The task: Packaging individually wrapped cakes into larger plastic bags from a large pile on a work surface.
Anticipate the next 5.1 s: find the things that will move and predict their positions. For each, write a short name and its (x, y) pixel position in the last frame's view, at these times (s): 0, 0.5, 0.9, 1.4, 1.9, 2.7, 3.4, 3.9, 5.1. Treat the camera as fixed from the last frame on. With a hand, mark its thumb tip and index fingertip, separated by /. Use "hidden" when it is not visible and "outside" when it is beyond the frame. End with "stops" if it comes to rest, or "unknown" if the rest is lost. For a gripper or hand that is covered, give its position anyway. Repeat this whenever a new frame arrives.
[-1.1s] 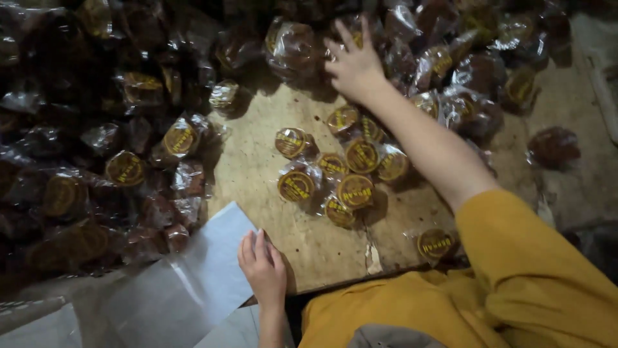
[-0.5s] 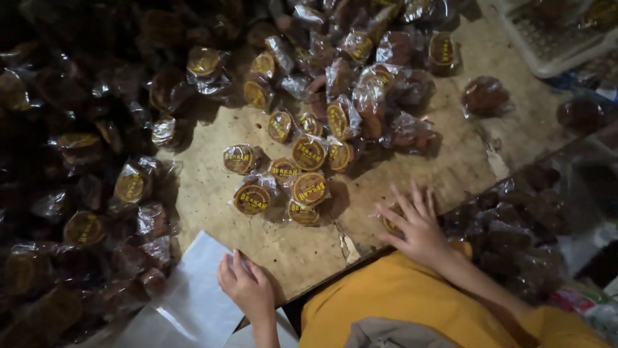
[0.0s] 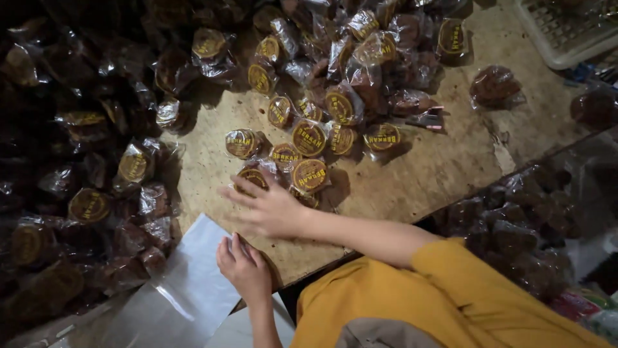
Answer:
clear plastic bag: (179, 290) (179, 290) (191, 275) (175, 290) (134, 288) (253, 160) (245, 172) (243, 170) (252, 174)
black and pink stapler: hidden hidden hidden (551, 124) (554, 114) (514, 132) stops
wrapped brown cake: hidden (465, 86) (465, 86) (465, 86) (465, 86) (465, 86) (445, 92) (338, 208) (323, 193)
wrapped brown cake: hidden hidden (425, 124) (425, 124) (425, 124) (433, 121) (421, 104) (421, 84) (421, 84)
wrapped cake with yellow label: (253, 181) (284, 116) stops
wrapped cake with yellow label: (309, 175) (341, 94) stops
wrapped cake with yellow label: (303, 197) (367, 151) stops
wrapped cake with yellow label: (285, 158) (342, 122) stops
wrapped cake with yellow label: (308, 138) (395, 81) (391, 92) stops
left hand: (250, 249)/(236, 237) (251, 247)/(237, 233) (241, 251)/(232, 252) (221, 260)/(207, 259) (95, 291)/(90, 301) (306, 183)/(305, 171) (303, 190)/(304, 173) (299, 196)/(300, 189) (304, 204)/(309, 183)
right hand: (245, 224)/(223, 205) (345, 107)/(338, 98) (454, 125)/(462, 104) (528, 124)/(550, 111) (508, 115)/(511, 95) (417, 140)/(439, 103) (423, 126)/(439, 78) (341, 218)/(337, 213) (334, 183)/(321, 189)

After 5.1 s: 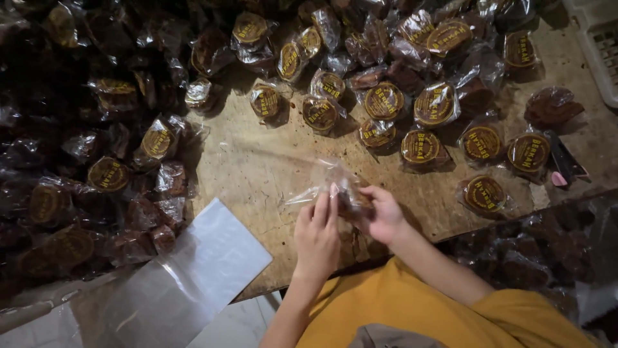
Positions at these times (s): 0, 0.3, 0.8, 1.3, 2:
clear plastic bag: (285, 174) (289, 172) (273, 172) (268, 159) (275, 163)
wrapped brown cake: (351, 198) (341, 170) (295, 189) (301, 180) (303, 179)
left hand: (331, 209)/(339, 187) (338, 215)/(349, 198) (332, 205)/(316, 178) (316, 189)/(294, 160) (317, 190)/(296, 163)
right hand: (358, 186)/(345, 190) (342, 171)/(352, 161) (383, 3)/outside (414, 100)/(411, 91) (334, 130)/(350, 108)

